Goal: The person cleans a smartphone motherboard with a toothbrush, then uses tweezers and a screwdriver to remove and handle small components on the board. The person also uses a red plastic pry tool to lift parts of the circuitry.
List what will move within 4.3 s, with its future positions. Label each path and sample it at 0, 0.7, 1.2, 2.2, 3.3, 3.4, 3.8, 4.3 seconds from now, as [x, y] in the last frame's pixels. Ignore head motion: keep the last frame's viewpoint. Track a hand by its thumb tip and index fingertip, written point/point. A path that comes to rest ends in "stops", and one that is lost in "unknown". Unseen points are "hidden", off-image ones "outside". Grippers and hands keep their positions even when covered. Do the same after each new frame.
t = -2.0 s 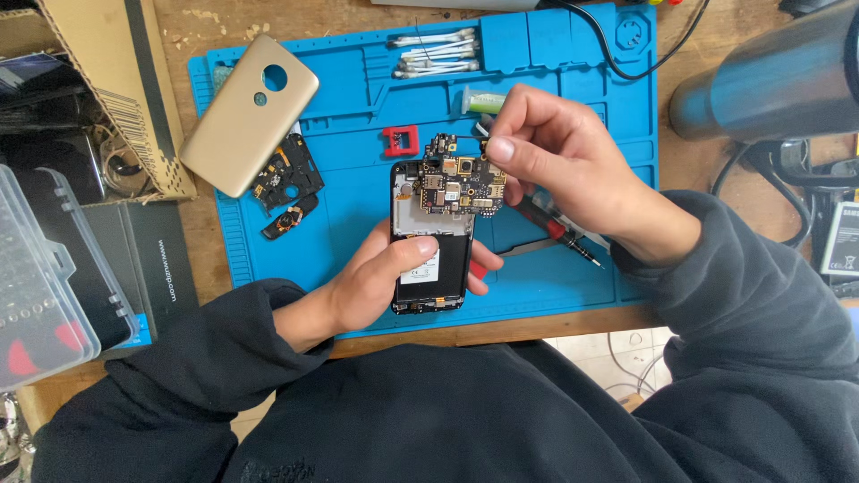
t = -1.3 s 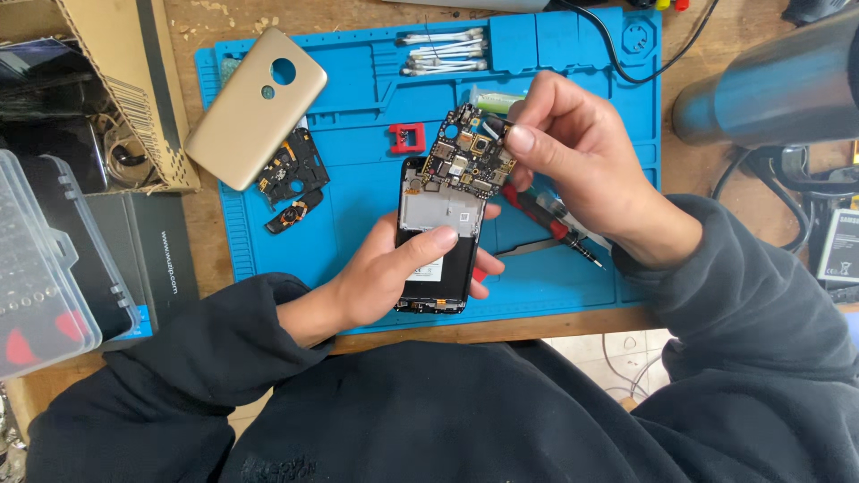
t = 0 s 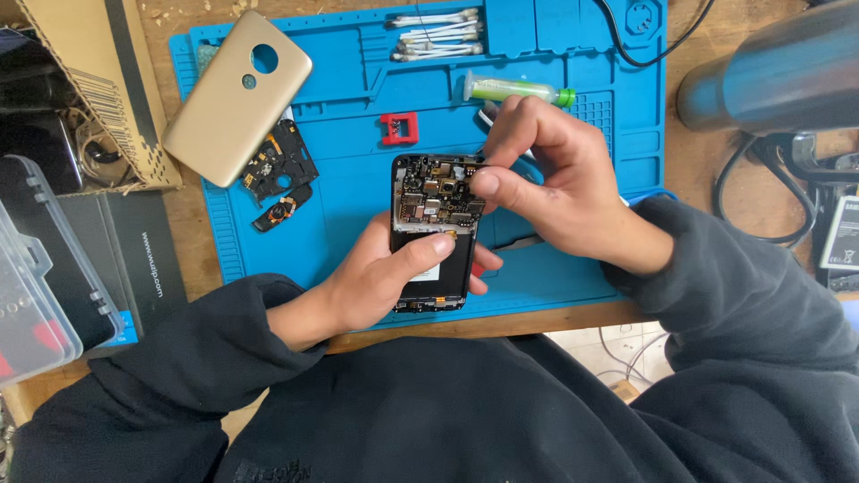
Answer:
smartphone motherboard: [444, 192] [434, 197] [433, 199] [442, 248] hidden hidden hidden [408, 174]
opened smartphone body: [434, 233] [432, 235] [433, 237] [440, 248] [397, 205] [396, 202] [441, 236] [417, 214]
left hand: [451, 239]/[486, 223] [447, 236]/[481, 220] [449, 241]/[477, 224] [437, 274]/[467, 222] [433, 300]/[426, 309] [432, 296]/[426, 305] [438, 262]/[432, 246] [399, 199]/[383, 150]
right hand: [481, 182]/[496, 176] [461, 202]/[468, 152] [457, 199]/[464, 158] [486, 251]/[471, 212] [498, 287]/[504, 295] [493, 292]/[508, 298] [474, 274]/[510, 234] [452, 222]/[472, 219]

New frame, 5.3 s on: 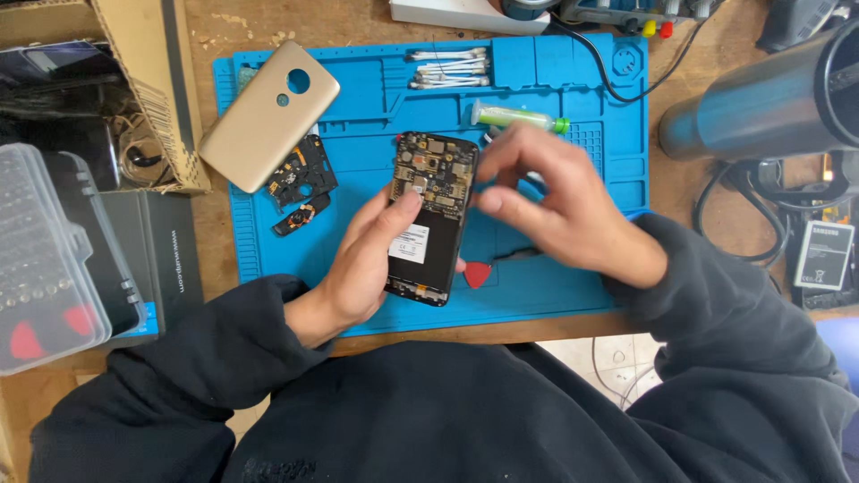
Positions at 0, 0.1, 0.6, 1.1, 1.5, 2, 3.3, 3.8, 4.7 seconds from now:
smartphone motherboard: [434, 173] [430, 167] [451, 189] [470, 210] [475, 226] [482, 247] stops
opened smartphone body: [428, 219] [422, 214] [437, 227] [450, 245] [451, 255] [451, 274] stops
pink and white toothbrush: [544, 169] [544, 169] [544, 169] [548, 173] [498, 167] [471, 201] [471, 188] [463, 181] [453, 187]
left hand: [429, 196]/[430, 178] [416, 202]/[439, 173] [444, 221]/[457, 178] [439, 214]/[474, 203] [454, 242]/[487, 226] [470, 291]/[480, 249] [471, 290]/[486, 247] [456, 254]/[490, 247] [455, 260]/[488, 243]
right hand: [472, 200]/[478, 177] [538, 155]/[534, 92] [525, 215]/[545, 185] [537, 192]/[563, 170] [572, 193]/[545, 184] [548, 255]/[545, 235] [533, 249]/[539, 229] [534, 225]/[548, 207] [524, 237]/[541, 216]

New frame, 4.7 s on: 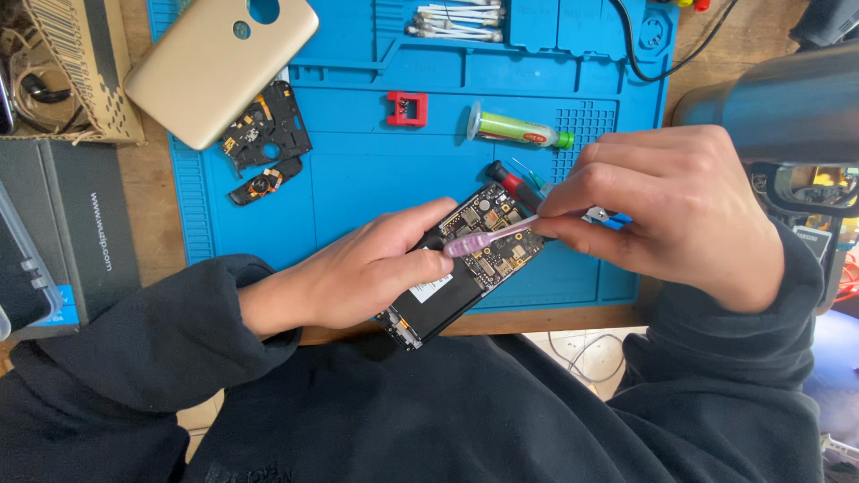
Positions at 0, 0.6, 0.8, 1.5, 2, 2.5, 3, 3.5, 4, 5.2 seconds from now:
smartphone motherboard: [489, 235] [463, 149] [449, 124] [438, 116] [435, 117] [433, 118] [447, 132] [459, 147] [463, 149] [450, 146]
opened smartphone body: [452, 266] [459, 199] [455, 177] [448, 170] [444, 169] [442, 172] [453, 181] [460, 190] [463, 189] [454, 188]
pink and white toothbrush: [542, 220] [561, 157] [547, 160] [532, 174] [596, 141] [571, 170] [571, 174] [539, 202] [558, 196] [577, 183]
left hand: [455, 255]/[488, 233] [448, 231]/[453, 140] [447, 228]/[458, 147] [440, 226]/[443, 127] [434, 226]/[440, 130] [431, 232]/[435, 134] [442, 238]/[440, 137] [445, 248]/[447, 148] [445, 250]/[451, 161] [442, 249]/[448, 157]
right hand: [535, 235]/[557, 212] [568, 158]/[577, 154] [552, 159]/[550, 156] [528, 180]/[532, 173] [600, 140]/[608, 138] [564, 163]/[572, 169] [573, 171]/[585, 178] [535, 201]/[545, 196] [561, 194]/[573, 187] [572, 173]/[592, 176]

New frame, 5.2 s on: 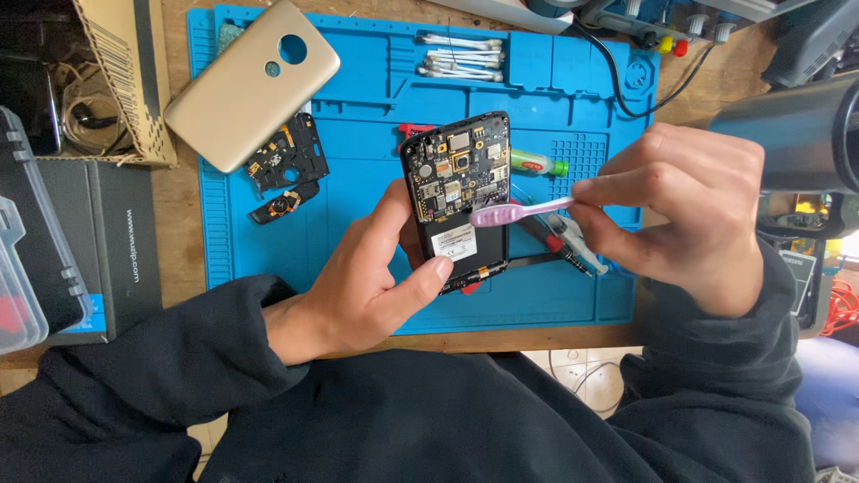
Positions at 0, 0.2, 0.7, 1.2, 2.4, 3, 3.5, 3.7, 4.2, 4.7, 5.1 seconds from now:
smartphone motherboard: [456, 168] [455, 166] [456, 163] [464, 173] [462, 171] [459, 170] [449, 156] [453, 171] [465, 202] [466, 234] [469, 251]
opened smartphone body: [459, 205] [458, 204] [459, 203] [465, 210] [465, 209] [461, 208] [448, 207] [448, 221] [459, 238] [463, 249] [467, 255]
pink and white toothbrush: [570, 201] [567, 204] [569, 193] [552, 209] [537, 211] [567, 203] [597, 141] [578, 171] [579, 179] [579, 189] [579, 189]
left hand: [448, 260]/[454, 178] [449, 263]/[449, 174] [450, 260]/[448, 169] [452, 265]/[456, 183] [453, 262]/[461, 189] [451, 267]/[449, 173] [426, 221]/[443, 148] [427, 223]/[450, 156] [440, 258]/[458, 184] [443, 275]/[452, 225] [453, 281]/[462, 223]
right hand: [566, 193]/[584, 195] [560, 199]/[581, 195] [568, 183]/[585, 191] [551, 207]/[565, 203] [525, 211]/[547, 205] [560, 192]/[579, 194] [591, 128]/[610, 141] [570, 173]/[584, 166] [509, 284]/[517, 186] [485, 275]/[503, 210] [484, 280]/[497, 221]

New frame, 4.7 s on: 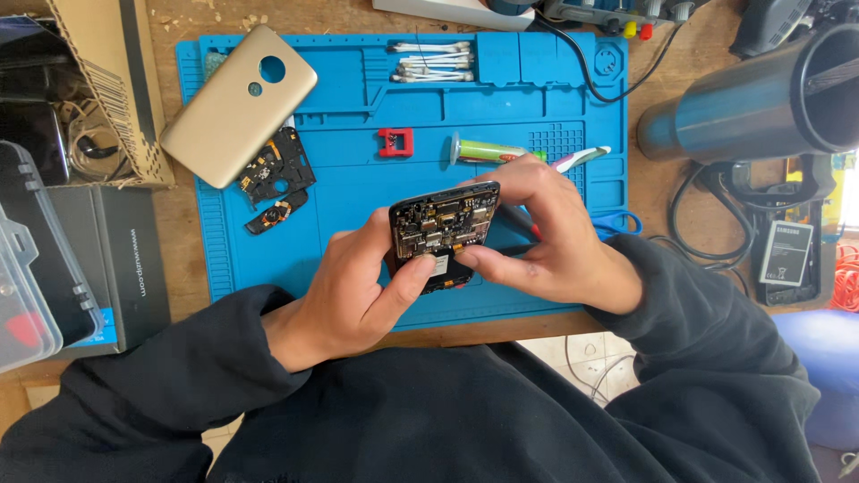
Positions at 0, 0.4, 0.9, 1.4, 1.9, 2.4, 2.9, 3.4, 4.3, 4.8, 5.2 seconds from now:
smartphone motherboard: [444, 223] [448, 238] [457, 257] [459, 260] [460, 264] [464, 270] [460, 256] [457, 241] [459, 243] [460, 238] [464, 250]
opened smartphone body: [443, 237] [446, 242] [456, 252] [458, 254] [460, 259] [464, 263] [458, 253] [454, 246] [458, 251] [456, 248] [460, 255]
left hand: [425, 263]/[433, 217] [435, 268]/[439, 212] [437, 267]/[449, 231] [440, 275]/[451, 234] [436, 269]/[453, 238] [441, 279]/[456, 242] [441, 267]/[457, 231] [437, 269]/[454, 217] [433, 266]/[434, 251] [434, 266]/[444, 239] [437, 278]/[456, 225]
right hand: [465, 260]/[476, 196] [464, 264]/[471, 207] [461, 268]/[465, 236] [464, 271]/[465, 239] [464, 273]/[466, 241] [468, 269]/[471, 244] [462, 265]/[472, 241] [464, 265]/[479, 234] [462, 272]/[486, 246] [466, 265]/[491, 238] [466, 274]/[489, 246]

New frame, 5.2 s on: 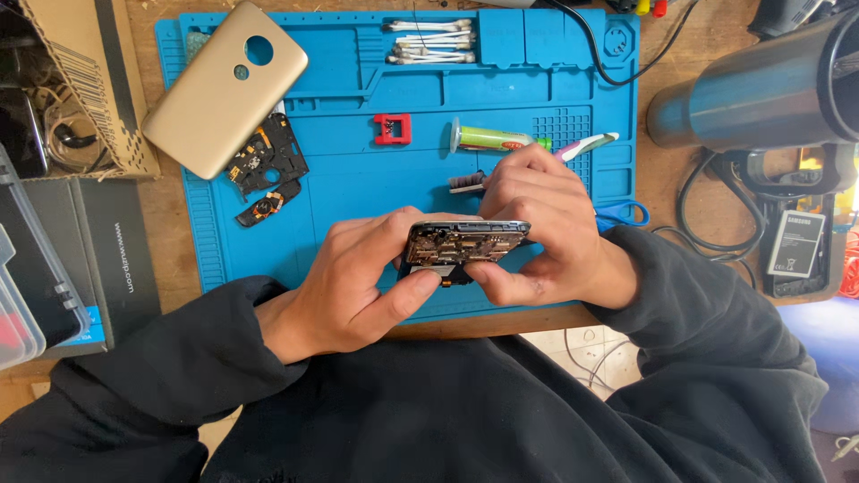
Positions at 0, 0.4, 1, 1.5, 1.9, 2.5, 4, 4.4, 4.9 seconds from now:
smartphone motherboard: [464, 246] [466, 258] [468, 261] [469, 263] [470, 264] [469, 247] [456, 210] [456, 215] [424, 206]
opened smartphone body: [460, 251] [463, 257] [465, 260] [467, 260] [468, 261] [464, 252] [451, 236] [450, 236] [429, 229]
left hand: [435, 276]/[456, 219] [437, 274]/[467, 232] [438, 276]/[466, 241] [438, 278]/[470, 240] [440, 276]/[468, 247] [436, 266]/[442, 242] [424, 249]/[449, 203] [423, 244]/[446, 216] [389, 238]/[397, 191]
right hand: [467, 272]/[490, 241] [469, 282]/[485, 250] [472, 281]/[483, 250] [473, 281]/[484, 250] [472, 277]/[482, 252] [472, 271]/[494, 246] [467, 248]/[469, 218] [467, 254]/[470, 226] [472, 258]/[479, 228]

